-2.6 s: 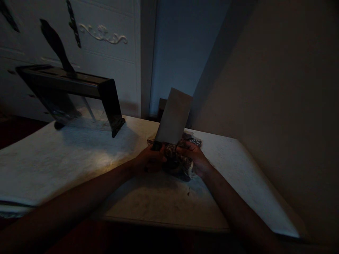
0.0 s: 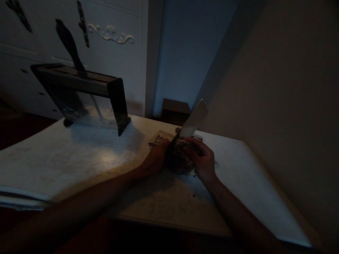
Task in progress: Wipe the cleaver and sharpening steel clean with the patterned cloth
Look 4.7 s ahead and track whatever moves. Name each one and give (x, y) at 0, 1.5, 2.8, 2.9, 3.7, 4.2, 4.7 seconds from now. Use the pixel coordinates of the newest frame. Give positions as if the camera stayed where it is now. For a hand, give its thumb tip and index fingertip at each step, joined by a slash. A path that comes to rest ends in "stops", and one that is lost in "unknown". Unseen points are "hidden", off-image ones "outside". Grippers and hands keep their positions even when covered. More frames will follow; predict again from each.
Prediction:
steel cleaver with black handle: (188, 126) (186, 127) (178, 125) (175, 123) (180, 122) (182, 118) (193, 127)
left hand: (167, 138)/(170, 159) (167, 138)/(168, 160) (162, 133)/(166, 154) (161, 133)/(165, 152) (170, 143)/(169, 149) (171, 145)/(167, 146) (174, 158)/(172, 149)
right hand: (184, 147)/(185, 140) (182, 154)/(177, 146) (179, 155)/(174, 149) (181, 153)/(176, 147) (184, 147)/(182, 143) (182, 153)/(178, 144) (175, 157)/(175, 153)

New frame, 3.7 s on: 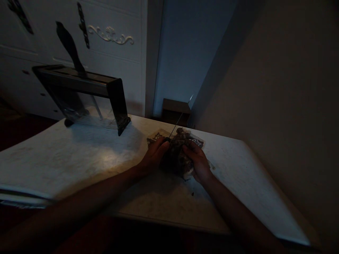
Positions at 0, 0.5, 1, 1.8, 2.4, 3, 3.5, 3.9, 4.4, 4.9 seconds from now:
steel cleaver with black handle: (179, 121) (181, 117) (192, 126) (205, 122) (206, 112) (206, 108) (201, 116) (208, 115) (212, 111) (215, 112)
brown patterned cloth: (179, 152) (177, 155) (179, 156) (182, 145) (178, 142) (176, 142) (177, 144) (175, 144) stops
left hand: (169, 142)/(168, 148) (170, 144)/(166, 145) (173, 157)/(172, 148) (177, 155)/(180, 142) (178, 156)/(179, 157) (178, 154)/(174, 157) (184, 162)/(179, 161) (182, 161)/(175, 156) unknown
right hand: (183, 146)/(181, 143) (181, 152)/(177, 143) (173, 156)/(174, 152) (187, 144)/(189, 140) (184, 146)/(185, 143) (181, 142)/(184, 141) (192, 136)/(189, 138) (191, 141)/(189, 141) (182, 148)/(185, 147) (182, 151)/(187, 147)

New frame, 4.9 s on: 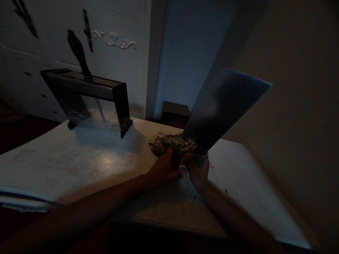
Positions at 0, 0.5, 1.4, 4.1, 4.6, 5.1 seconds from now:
steel cleaver with black handle: (217, 116) (217, 123) (205, 131) (57, 2) (64, 24) (75, 32)
brown patterned cloth: (176, 147) (176, 147) (175, 146) hidden hidden (180, 153)
left hand: (186, 170)/(180, 151) (187, 172)/(181, 154) (184, 167)/(178, 158) outside outside outside
right hand: (185, 154)/(190, 150) (189, 150)/(191, 151) (192, 144)/(188, 144) unknown

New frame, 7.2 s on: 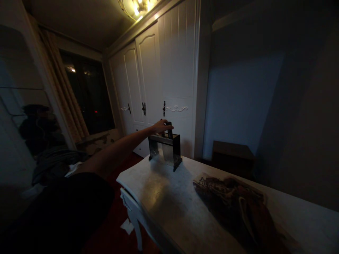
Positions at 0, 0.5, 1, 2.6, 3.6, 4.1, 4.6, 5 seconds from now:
brown patterned cloth: (228, 201) hidden hidden (228, 198) (239, 192) (231, 191) (231, 194) (235, 195)
sharpening steel with black handle: (163, 136) (163, 136) (164, 135) (205, 135) (248, 194) (248, 201) (247, 206) (245, 205)
left hand: (174, 129)/(169, 128) (164, 122)/(159, 124) (167, 127)/(163, 128) (195, 116)/(189, 120) (229, 196)/(225, 193) (232, 198)/(229, 208) (235, 206)/(234, 211) (226, 209)/(229, 204)

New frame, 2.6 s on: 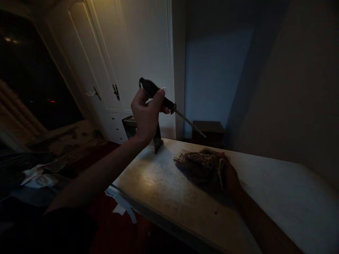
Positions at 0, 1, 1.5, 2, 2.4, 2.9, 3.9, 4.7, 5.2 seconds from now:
brown patterned cloth: (202, 167) (210, 160) (204, 161) (204, 163) (207, 163) (210, 163) (217, 164) (223, 164) (221, 164)
sharpening steel with black handle: (172, 108) (217, 159) (217, 165) (215, 169) (215, 168) (211, 166) (198, 158) stops
left hand: (163, 89)/(159, 96) (203, 165)/(200, 163) (205, 166)/(203, 174) (207, 171)/(207, 175) (201, 175)/(203, 171) (199, 170)/(202, 166) (195, 154)/(192, 160) (191, 155)/(189, 153) (189, 150)/(187, 153)
right hand: (219, 152)/(206, 156) (228, 148)/(213, 151) (221, 151)/(212, 154) (221, 152)/(212, 154) (224, 151)/(214, 152) (229, 151)/(221, 153) (239, 151)/(235, 154) (249, 155)/(239, 152) unknown

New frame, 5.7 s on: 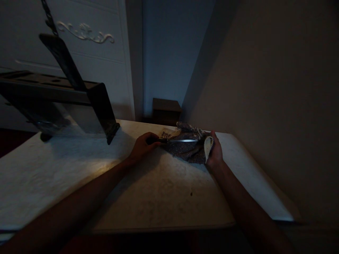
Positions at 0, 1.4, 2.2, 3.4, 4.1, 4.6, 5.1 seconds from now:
brown patterned cloth: (189, 145) (183, 147) stops
sharpening steel with black handle: (172, 140) (190, 146) (191, 147) (190, 147) (190, 144) (197, 155) (202, 157)
left hand: (161, 143)/(158, 139) (170, 144)/(166, 151) (169, 151)/(168, 145) (167, 151)/(171, 146) (168, 150)/(168, 145) (171, 155)/(172, 151) (174, 157)/(173, 152)
right hand: (211, 130)/(201, 133) (186, 149)/(187, 141) (185, 148)/(186, 143) (185, 147)/(184, 143) (185, 153)/(184, 145) (188, 153)/(187, 150) (187, 151)/(184, 151)

